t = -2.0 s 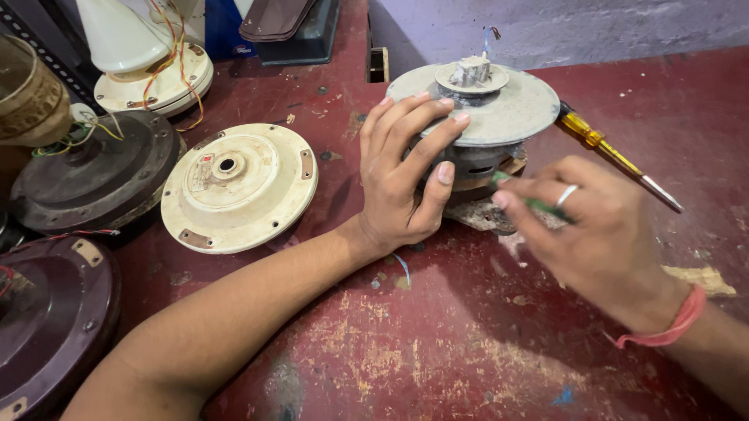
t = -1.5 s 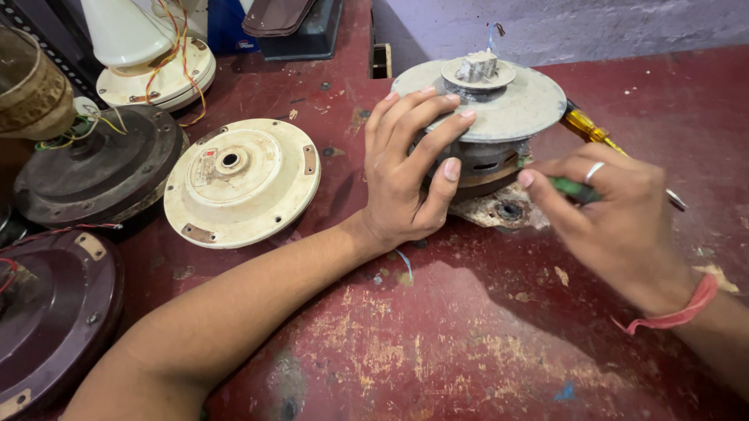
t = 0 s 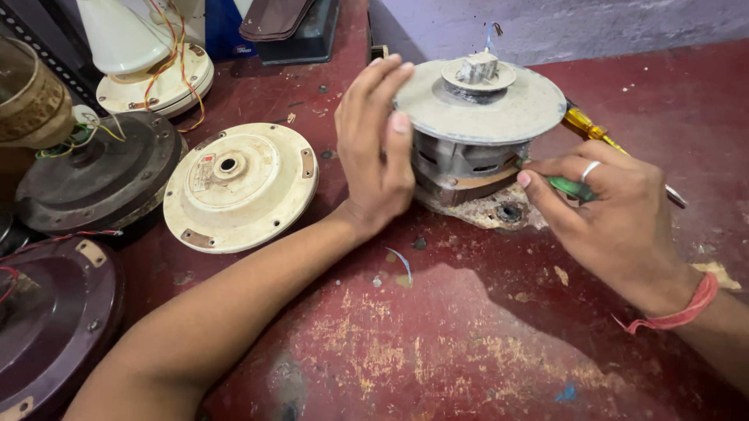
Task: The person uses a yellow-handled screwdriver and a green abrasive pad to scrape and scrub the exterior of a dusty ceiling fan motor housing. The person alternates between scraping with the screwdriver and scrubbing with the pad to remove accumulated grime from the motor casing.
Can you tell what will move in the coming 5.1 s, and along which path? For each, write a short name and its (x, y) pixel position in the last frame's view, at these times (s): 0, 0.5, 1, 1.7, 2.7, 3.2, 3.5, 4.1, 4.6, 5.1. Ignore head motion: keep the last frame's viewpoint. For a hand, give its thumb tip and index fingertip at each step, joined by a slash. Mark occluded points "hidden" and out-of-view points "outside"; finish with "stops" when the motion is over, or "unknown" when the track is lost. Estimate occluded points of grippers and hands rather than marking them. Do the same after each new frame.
green abrasive pad: (564, 185) (562, 190) (532, 203) (522, 213) (487, 186) (511, 177) (515, 174) (517, 177) (570, 154) (553, 161)
left hand: (396, 115)/(404, 67) (383, 112)/(403, 82) (389, 113)/(407, 85) (391, 115)/(409, 86) (438, 144)/(413, 95) (422, 135)/(407, 95) (414, 129)/(404, 93) (403, 133)/(405, 93) (403, 133)/(404, 92) (401, 131)/(404, 86)
right hand: (533, 182)/(539, 176) (531, 185)/(535, 178) (509, 196)/(512, 189) (498, 207)/(499, 200) (505, 211)/(493, 197) (521, 203)/(510, 190) (524, 195)/(521, 182) (513, 184)/(520, 171) (521, 158)/(531, 151) (511, 165)/(523, 151)

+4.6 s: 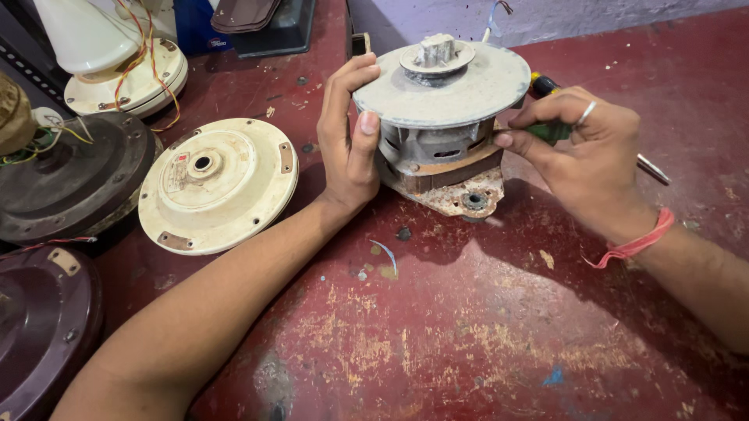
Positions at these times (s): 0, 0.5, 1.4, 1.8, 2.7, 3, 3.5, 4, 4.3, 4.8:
green abrasive pad: (543, 131) (526, 139) (466, 150) (464, 148) (506, 161) hidden hidden hidden hidden hidden
right hand: (494, 138)/(504, 130) (484, 145)/(495, 130) (474, 149)/(495, 144) (471, 150)/(496, 146) (492, 135)/(505, 139) (479, 144)/(499, 139) (508, 128)/(514, 121) (492, 128)/(496, 129) (498, 126)/(499, 127) (489, 136)/(496, 129)

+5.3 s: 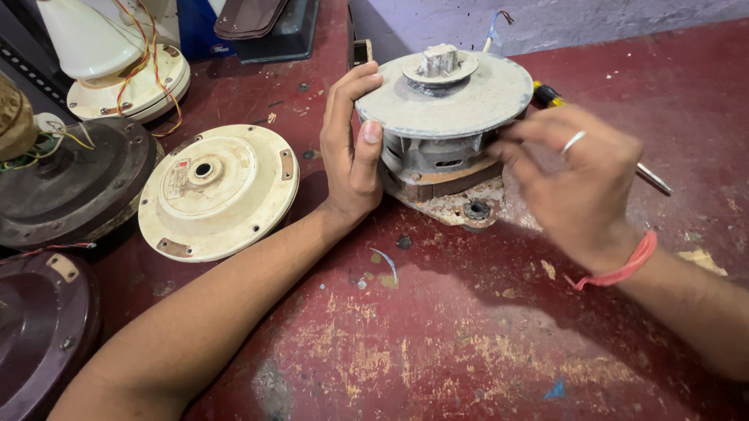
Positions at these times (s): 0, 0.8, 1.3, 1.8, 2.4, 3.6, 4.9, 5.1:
right hand: (491, 139)/(501, 133) (492, 147)/(498, 143) (484, 154)/(489, 149) (486, 150)/(494, 143) (485, 152)/(488, 142) (480, 156)/(497, 142) (491, 160)/(505, 140) (506, 141)/(513, 127)

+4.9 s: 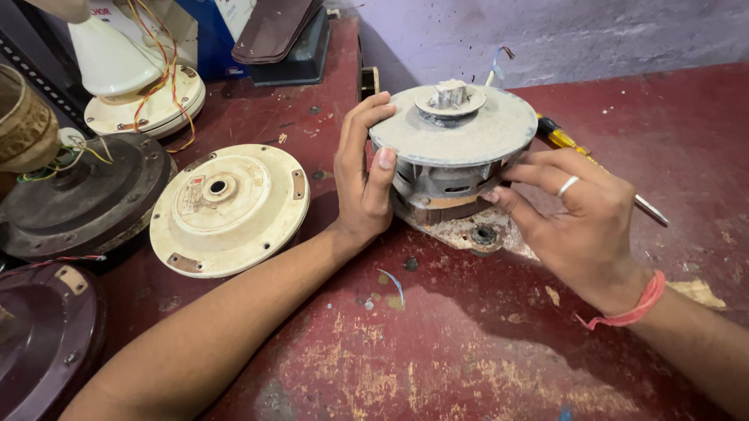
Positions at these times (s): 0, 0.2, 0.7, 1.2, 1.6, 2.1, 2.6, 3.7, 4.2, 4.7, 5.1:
green abrasive pad: hidden hidden hidden (546, 167) (571, 221) stops
yellow-handled screwdriver: (580, 152) (580, 152) (580, 152) (580, 152) (580, 152) (593, 161) (669, 115) (655, 161) (668, 179) (678, 182) (682, 178)
left hand: (391, 151)/(389, 106) (390, 150)/(389, 107) (389, 150)/(390, 107) (389, 152)/(390, 108) (387, 153)/(386, 115) (417, 184)/(403, 117) (398, 164)/(402, 137) (378, 141)/(382, 103) (374, 132)/(397, 105) (371, 136)/(393, 90) (374, 137)/(396, 103)
right hand: (499, 187)/(512, 170) (514, 170)/(520, 157) (505, 184)/(512, 175) (558, 163)/(563, 160) (593, 181)/(604, 189) (623, 186)/(617, 183) (617, 144)/(607, 151) (588, 193)/(591, 189) (585, 189)/(576, 196) (583, 192)/(575, 202) (584, 187)/(579, 196)

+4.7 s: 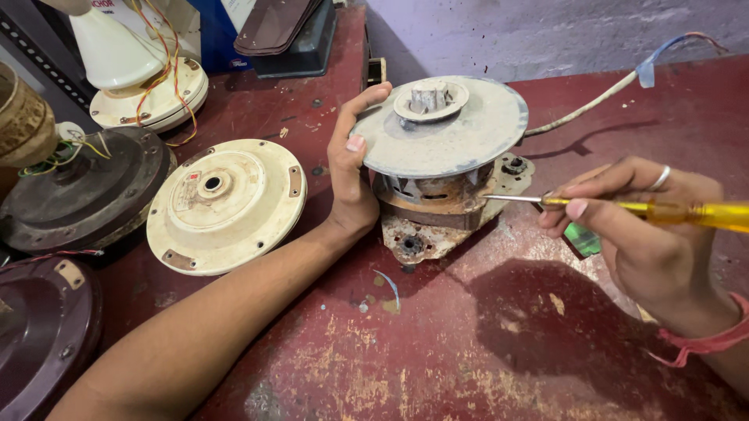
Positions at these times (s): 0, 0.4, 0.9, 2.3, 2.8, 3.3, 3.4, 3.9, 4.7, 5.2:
yellow-handled screwdriver: (644, 209) (652, 207) (633, 225) (612, 248) (609, 224) (605, 178) (602, 171) (578, 170) (568, 173) (564, 185)
left hand: (357, 139)/(384, 90) (360, 140)/(387, 103) (355, 143)/(381, 94) (355, 143)/(385, 106) stops
right hand: (585, 196)/(576, 207) (587, 190)/(580, 200) (578, 195)/(571, 202) (580, 193)/(571, 205) (578, 198)/(568, 197) (564, 174)/(543, 171) (563, 164)/(547, 170) (547, 165)/(538, 171) (552, 173)/(542, 183) (546, 180)/(535, 188)

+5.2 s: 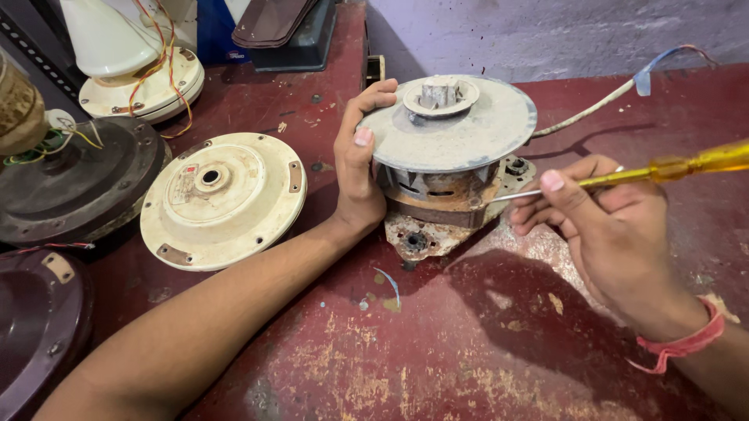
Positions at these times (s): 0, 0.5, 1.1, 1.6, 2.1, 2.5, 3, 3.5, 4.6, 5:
yellow-handled screwdriver: (641, 174) (638, 177) (643, 226) (624, 251) (635, 187) (645, 158) (646, 166) (633, 158) (644, 156) (618, 163)
right hand: (556, 179)/(544, 187) (555, 181)/(541, 187) (532, 212)/(528, 206) (526, 220)/(526, 214) (540, 193)/(528, 187) (539, 176)/(532, 175) (540, 179)/(533, 173) (532, 176)/(526, 172) (539, 171)/(531, 171) (533, 176)/(524, 178)

